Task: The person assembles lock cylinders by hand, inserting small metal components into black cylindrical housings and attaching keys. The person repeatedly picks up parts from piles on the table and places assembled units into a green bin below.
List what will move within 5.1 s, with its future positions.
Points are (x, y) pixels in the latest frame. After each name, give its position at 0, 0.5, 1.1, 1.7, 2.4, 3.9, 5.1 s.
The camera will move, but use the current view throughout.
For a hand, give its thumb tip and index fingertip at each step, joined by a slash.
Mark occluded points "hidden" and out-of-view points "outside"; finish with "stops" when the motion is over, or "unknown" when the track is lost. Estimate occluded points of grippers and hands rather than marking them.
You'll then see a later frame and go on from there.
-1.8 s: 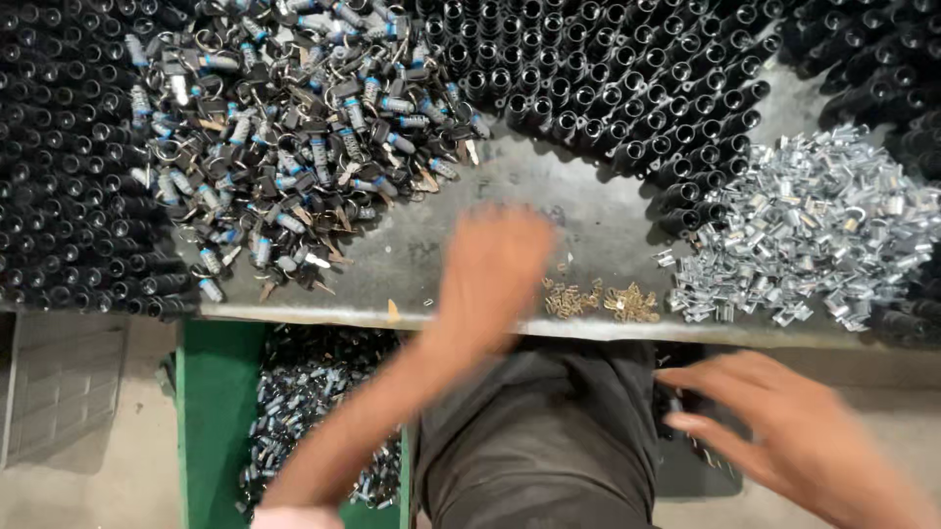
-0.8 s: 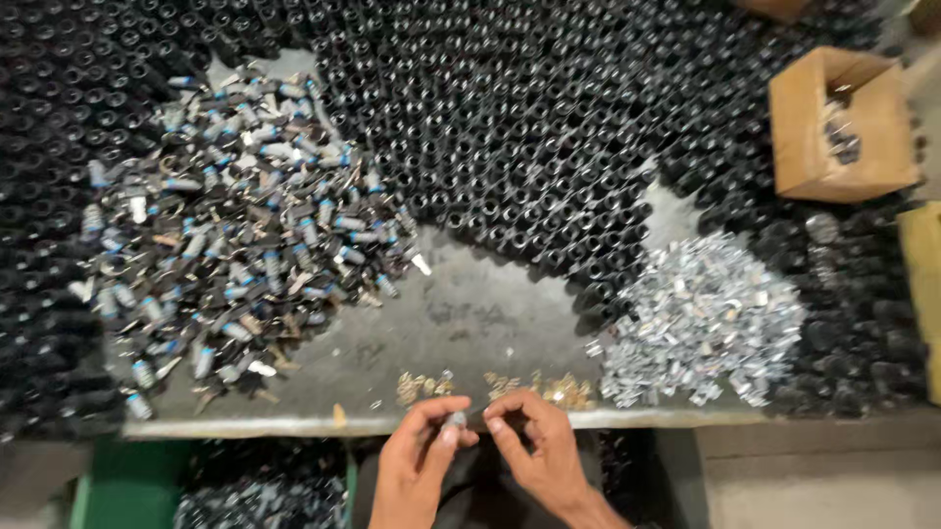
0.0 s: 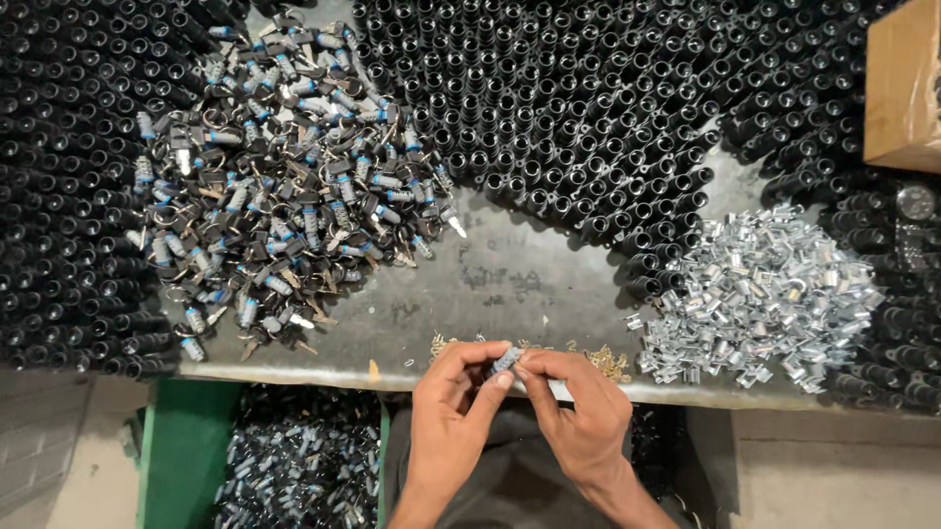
grey lock core with blue band and keys: (506, 360) (560, 348) (556, 328) (541, 351) hidden hidden hidden
black cylindrical housing: hidden hidden (523, 334) (516, 363) (639, 426) hidden hidden
grey lock core with blue band and keys: hidden hidden hidden hidden hidden (501, 361) (534, 373)
left hand: (509, 379)/(506, 350) (542, 342)/(524, 323) (537, 328)/(524, 313) (511, 360)/(529, 335) (609, 475)/(613, 405) (490, 373)/(502, 358) (528, 383)/(532, 369)
right hand: (523, 366)/(537, 360) (561, 349)/(544, 339) (570, 343)/(554, 316) (535, 377)/(530, 356) (630, 450)/(633, 425) (530, 363)/(529, 351) (552, 374)/(550, 356)

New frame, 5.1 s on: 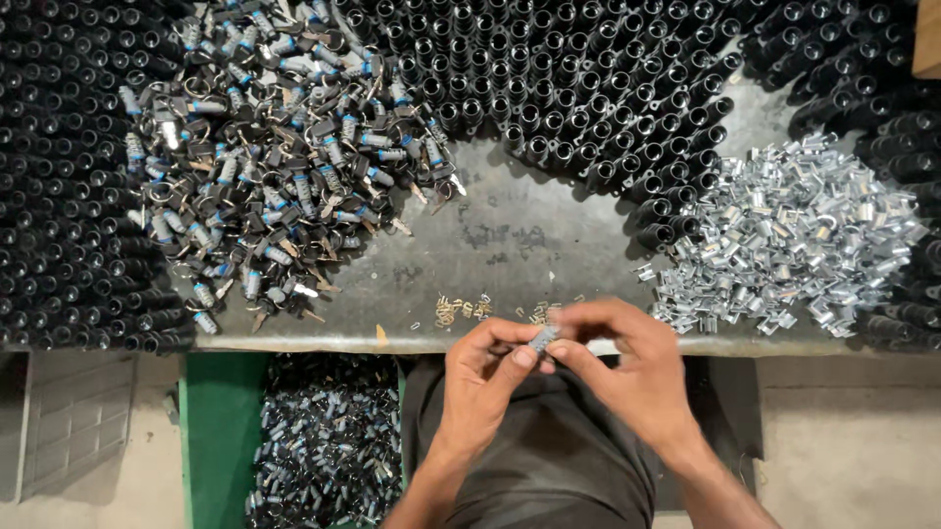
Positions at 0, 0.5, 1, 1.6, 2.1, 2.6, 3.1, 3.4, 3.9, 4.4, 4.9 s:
grey lock core with blue band and keys: (543, 339) (628, 305) (552, 319) (533, 328) (542, 344) (567, 352) hidden hidden hidden hidden hidden
black cylindrical housing: hidden hidden (519, 317) (513, 336) (529, 347) (551, 351) (563, 373) (540, 356) hidden hidden hidden
grey lock core with blue band and keys: hidden hidden hidden hidden hidden hidden hidden hidden hidden (441, 211) (509, 335)
left hand: (535, 349)/(541, 335) (561, 164)/(550, 155) (529, 325)/(542, 293) (528, 335)/(550, 310) (526, 345)/(535, 332) (528, 357)/(544, 324) (547, 378)/(567, 352) (548, 373)/(538, 338) (554, 370)/(548, 360) (452, 210)/(447, 201) (493, 334)/(509, 328)
right hand: (561, 340)/(559, 321) (629, 303)/(610, 294) (562, 333)/(567, 312) (552, 350)/(548, 331) (535, 351)/(571, 341) (545, 357)/(561, 342) (557, 365)/(547, 353) (561, 364)/(561, 346) (643, 415)/(637, 396) (515, 370)/(519, 341) (543, 333)/(543, 319)

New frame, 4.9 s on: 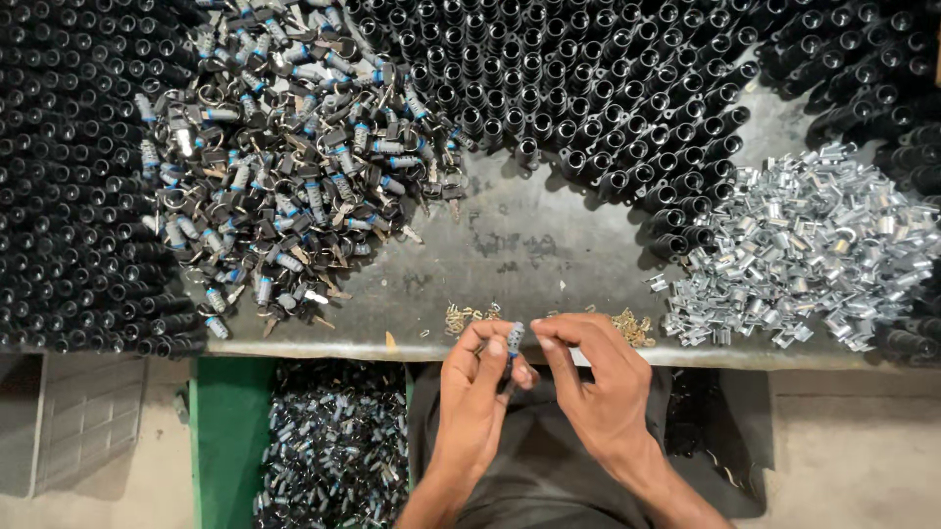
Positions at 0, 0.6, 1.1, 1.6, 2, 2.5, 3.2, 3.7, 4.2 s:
grey lock core with blue band and keys: (515, 339) (604, 327) (584, 306) hidden hidden hidden hidden hidden hidden
black cylindrical housing: hidden (506, 252) (546, 304) (546, 337) (667, 412) hidden hidden hidden hidden
grey lock core with blue band and keys: hidden hidden hidden hidden hidden hidden (417, 234) (514, 336) (532, 336)
left hand: (498, 338)/(515, 332) (538, 238)/(532, 234) (559, 312)/(562, 287) (528, 348)/(545, 330) (495, 309)/(495, 296) (386, 176)/(388, 172) (403, 246)/(430, 223) (509, 343)/(521, 336) (512, 329)/(530, 334)
right hand: (549, 337)/(549, 324) (611, 332)/(592, 321) (592, 322)/(584, 289) (551, 349)/(559, 338) (673, 429)/(667, 379) (524, 362)/(530, 314) (547, 332)/(541, 314) (557, 342)/(556, 330) (548, 341)/(558, 332)

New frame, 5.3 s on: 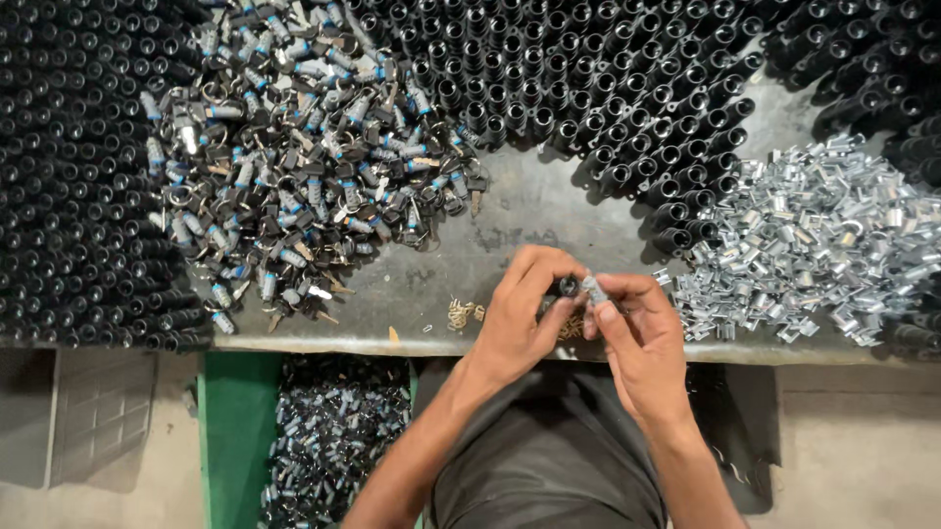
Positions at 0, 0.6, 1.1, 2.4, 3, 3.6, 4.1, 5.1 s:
grey lock core with blue band and keys: (594, 291) (584, 336) hidden hidden hidden hidden hidden hidden
black cylindrical housing: (565, 288) (568, 327) hidden hidden hidden hidden hidden hidden
grey lock core with blue band and keys: hidden hidden hidden (523, 324) (656, 313) (576, 313) (576, 337) hidden
black cylindrical housing: hidden hidden hidden hidden hidden (541, 311) (550, 341) hidden
left hand: (566, 301)/(580, 271) (563, 338)/(575, 313) (435, 190)/(425, 184) (518, 331)/(522, 330) (618, 196)/(610, 182) (551, 321)/(559, 294) (543, 331)/(557, 314) (454, 207)/(421, 201)
right hand: (599, 307)/(595, 279) (576, 342)/(593, 329) (551, 355)/(555, 321) (543, 332)/(544, 316) (656, 313)/(640, 299) (580, 329)/(579, 296) (564, 339)/(571, 323) (531, 362)/(521, 334)

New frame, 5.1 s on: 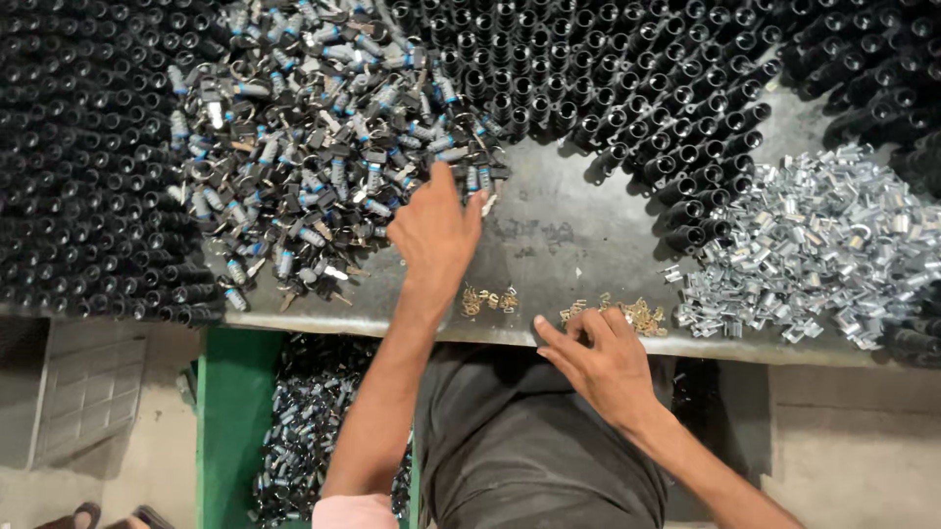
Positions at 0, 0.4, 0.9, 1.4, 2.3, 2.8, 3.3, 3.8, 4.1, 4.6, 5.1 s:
grey lock core with blue band and keys: hidden hidden (536, 291) (586, 293) (595, 294) (646, 278) (581, 292) (577, 313) hidden hidden hidden
black cylindrical housing: hidden hidden hidden hidden hidden hidden (561, 289) (561, 309) (673, 421) hidden hidden
left hand: (478, 198)/(446, 189) (477, 198)/(457, 188) (519, 295)/(538, 286) (564, 300)/(575, 301) (578, 304)/(581, 296) (529, 134)/(518, 123) (565, 300)/(583, 276) (559, 317)/(575, 297) (613, 428)/(626, 354) (446, 203)/(440, 183) (449, 219)/(451, 197)
right hand: (546, 354)/(539, 324) (567, 324)/(561, 309) (554, 301)/(566, 292) (589, 299)/(603, 281) (609, 302)/(624, 291) (645, 288)/(624, 274) (588, 308)/(588, 282) (571, 321)/(593, 318) (677, 415)/(678, 377) (552, 356)/(554, 346) (561, 322)/(556, 310)

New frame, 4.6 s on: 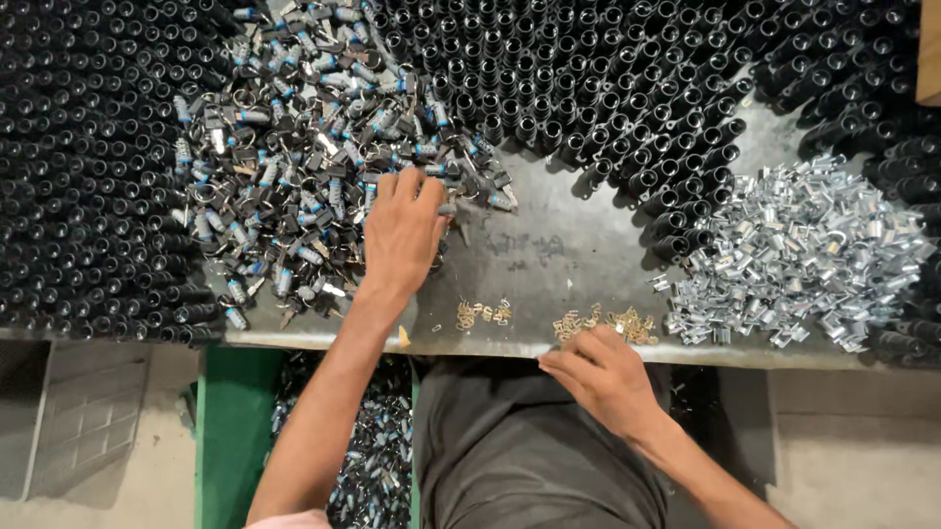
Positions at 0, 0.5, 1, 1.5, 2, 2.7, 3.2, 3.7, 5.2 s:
grey lock core with blue band and keys: hidden hidden (540, 300) (599, 304) (634, 274) (587, 327) hidden hidden hidden
black cylindrical housing: hidden hidden hidden hidden (590, 235) (570, 321) hidden hidden hidden
grey lock core with blue band and keys: hidden hidden hidden hidden hidden hidden hidden (495, 293) (517, 323)
left hand: (443, 219)/(437, 201) (446, 235)/(448, 213) (519, 285)/(533, 286) (579, 294)/(576, 296) (607, 246)/(604, 221) (567, 327)/(578, 308) (499, 215)/(507, 197) (495, 296)/(520, 287) (510, 331)/(519, 322)
right hand: (548, 366)/(550, 356) (555, 332)/(550, 320) (564, 300)/(573, 295) (604, 307)/(587, 293) (644, 295)/(629, 264) (580, 326)/(599, 319) (591, 392)/(591, 361) (547, 356)/(546, 346) (545, 323)/(545, 314)

